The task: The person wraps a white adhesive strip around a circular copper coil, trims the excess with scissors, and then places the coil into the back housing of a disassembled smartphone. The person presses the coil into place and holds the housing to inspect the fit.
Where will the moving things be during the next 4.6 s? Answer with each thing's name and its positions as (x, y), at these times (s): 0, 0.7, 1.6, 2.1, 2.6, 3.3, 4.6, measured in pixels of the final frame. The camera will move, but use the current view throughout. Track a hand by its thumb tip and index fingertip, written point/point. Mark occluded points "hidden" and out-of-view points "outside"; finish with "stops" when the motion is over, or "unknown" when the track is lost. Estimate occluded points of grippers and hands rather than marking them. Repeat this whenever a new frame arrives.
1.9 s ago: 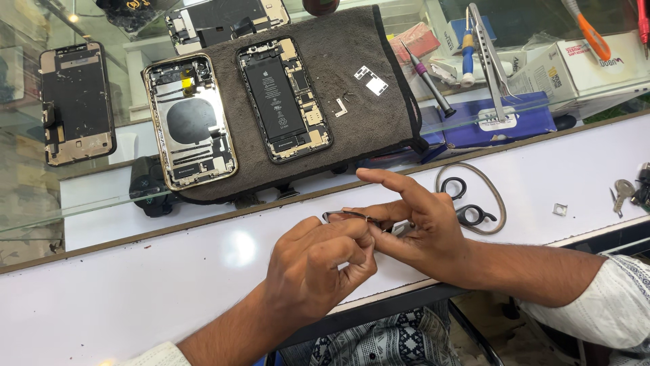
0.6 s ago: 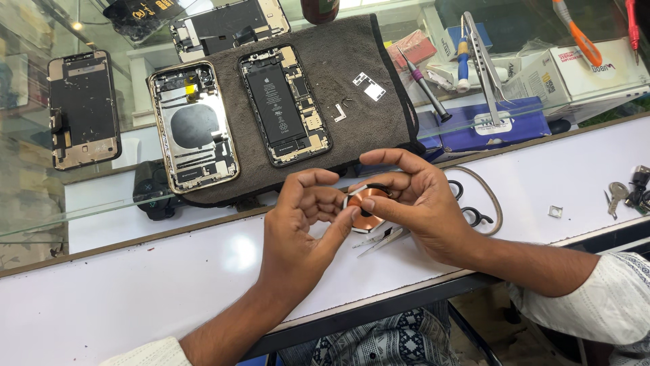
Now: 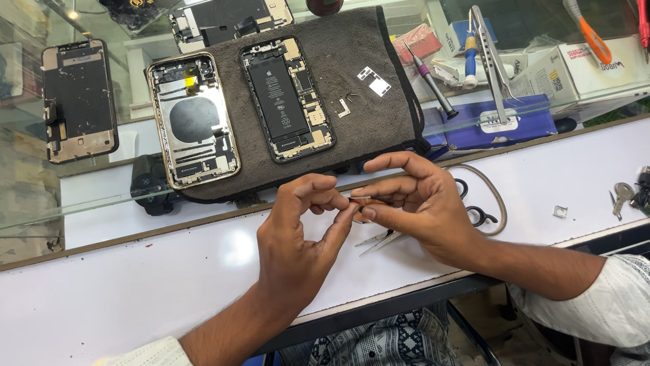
left hand: (351, 208)/(325, 180) (347, 209)/(315, 184) (346, 209)/(316, 183) (347, 209)/(315, 186) (346, 212)/(316, 195) (348, 216)/(315, 187) (353, 209)/(329, 185)
right hand: (372, 211)/(369, 168) (373, 220)/(371, 187) (373, 221)/(370, 188) (372, 222)/(369, 190) (373, 221)/(370, 195) (374, 220)/(371, 196) (379, 194)/(372, 168)

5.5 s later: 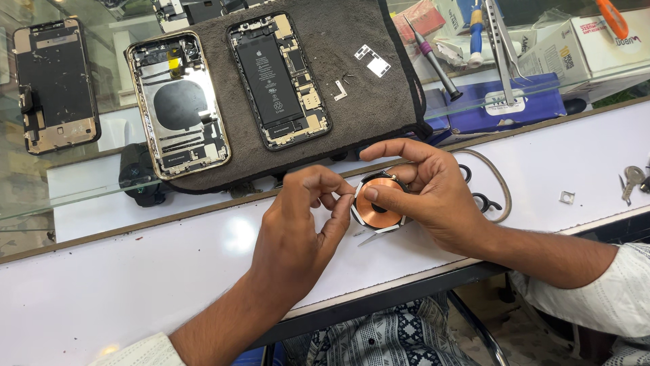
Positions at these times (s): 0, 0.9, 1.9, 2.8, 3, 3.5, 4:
small white backing strip: (359, 188) (359, 185) (355, 207) (357, 199) (355, 198) (357, 192) hidden
left hand: (351, 203)/(330, 182) (344, 194)/(319, 164) (350, 211)/(327, 182) (339, 209)/(326, 169) (345, 210)/(325, 168) (355, 207)/(348, 196) (362, 217)/(351, 221)
right hand: (375, 190)/(366, 157) (374, 194)/(368, 163) (371, 214)/(367, 184) (374, 205)/(370, 173) (372, 204)/(368, 173) (371, 201)/(364, 170) (369, 205)/(360, 172)

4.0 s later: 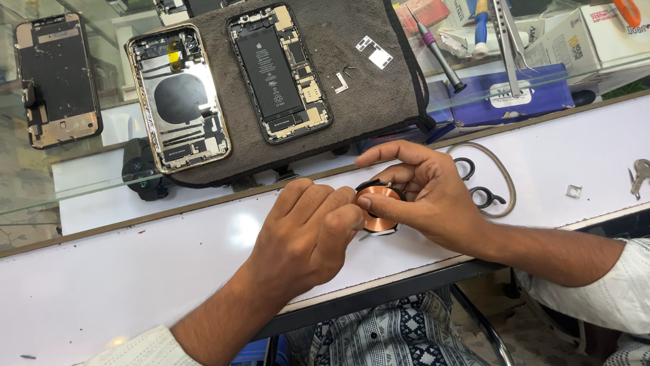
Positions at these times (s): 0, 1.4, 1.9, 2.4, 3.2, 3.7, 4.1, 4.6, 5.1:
circular copper coil: (378, 207) (375, 176) (381, 184) (376, 189) (377, 191) (378, 192) (381, 193) (384, 190) (386, 196)
left hand: (361, 211)/(350, 215) (359, 197)/(339, 159) (355, 199)/(339, 162) (349, 196)/(338, 171) (348, 209)/(348, 207) (355, 210)/(343, 204) (356, 201)/(337, 199) (356, 198)/(342, 187) (358, 203)/(350, 198)
right hand: (369, 198)/(360, 165) (379, 168)/(381, 133) (372, 184)/(365, 153) (369, 193)/(362, 158) (369, 195)/(359, 161) (370, 198)/(359, 161) (371, 196)/(361, 160) (372, 191)/(363, 172) (372, 205)/(356, 189)

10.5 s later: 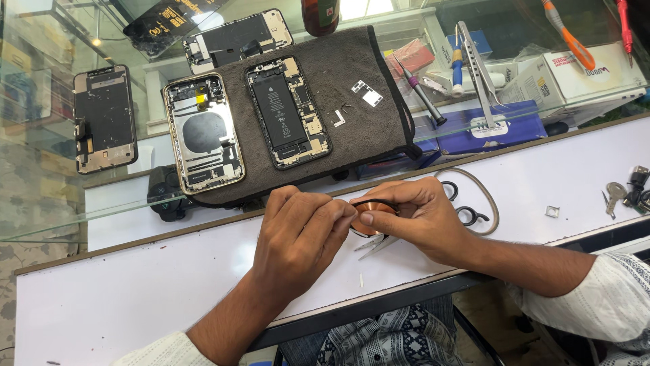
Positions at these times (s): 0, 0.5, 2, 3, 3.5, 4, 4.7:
left hand: (352, 217)/(346, 210) (347, 214)/(343, 207) (346, 216)/(345, 208) (342, 214)/(341, 208) (347, 220)/(340, 219) (342, 219)/(339, 217) (344, 229)/(341, 223)
right hand: (367, 221)/(356, 211) (369, 218)/(356, 208) (364, 225)/(355, 213) (365, 227)/(357, 204) (364, 229)/(354, 206) (365, 230)/(354, 204) (363, 236)/(350, 209)

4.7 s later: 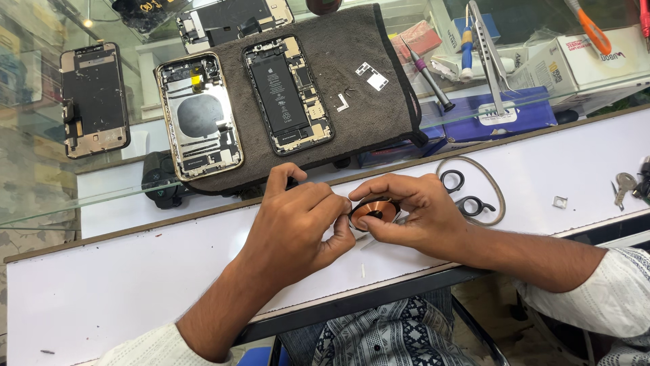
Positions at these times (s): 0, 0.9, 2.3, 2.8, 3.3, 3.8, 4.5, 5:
circular copper coil: (374, 213) (377, 202) (384, 190) (380, 196) (381, 202) stops
left hand: (347, 218)/(344, 213) (355, 205)/(343, 203) (362, 212)/(352, 188) (355, 208)/(343, 195) (355, 212)/(350, 204) (359, 213)/(352, 204) (359, 215)/(358, 207) (359, 216)/(359, 207)
right hand: (366, 225)/(352, 198) (369, 212)/(360, 186) (378, 187)/(377, 151) (373, 201)/(367, 171) (372, 208)/(368, 182) stops

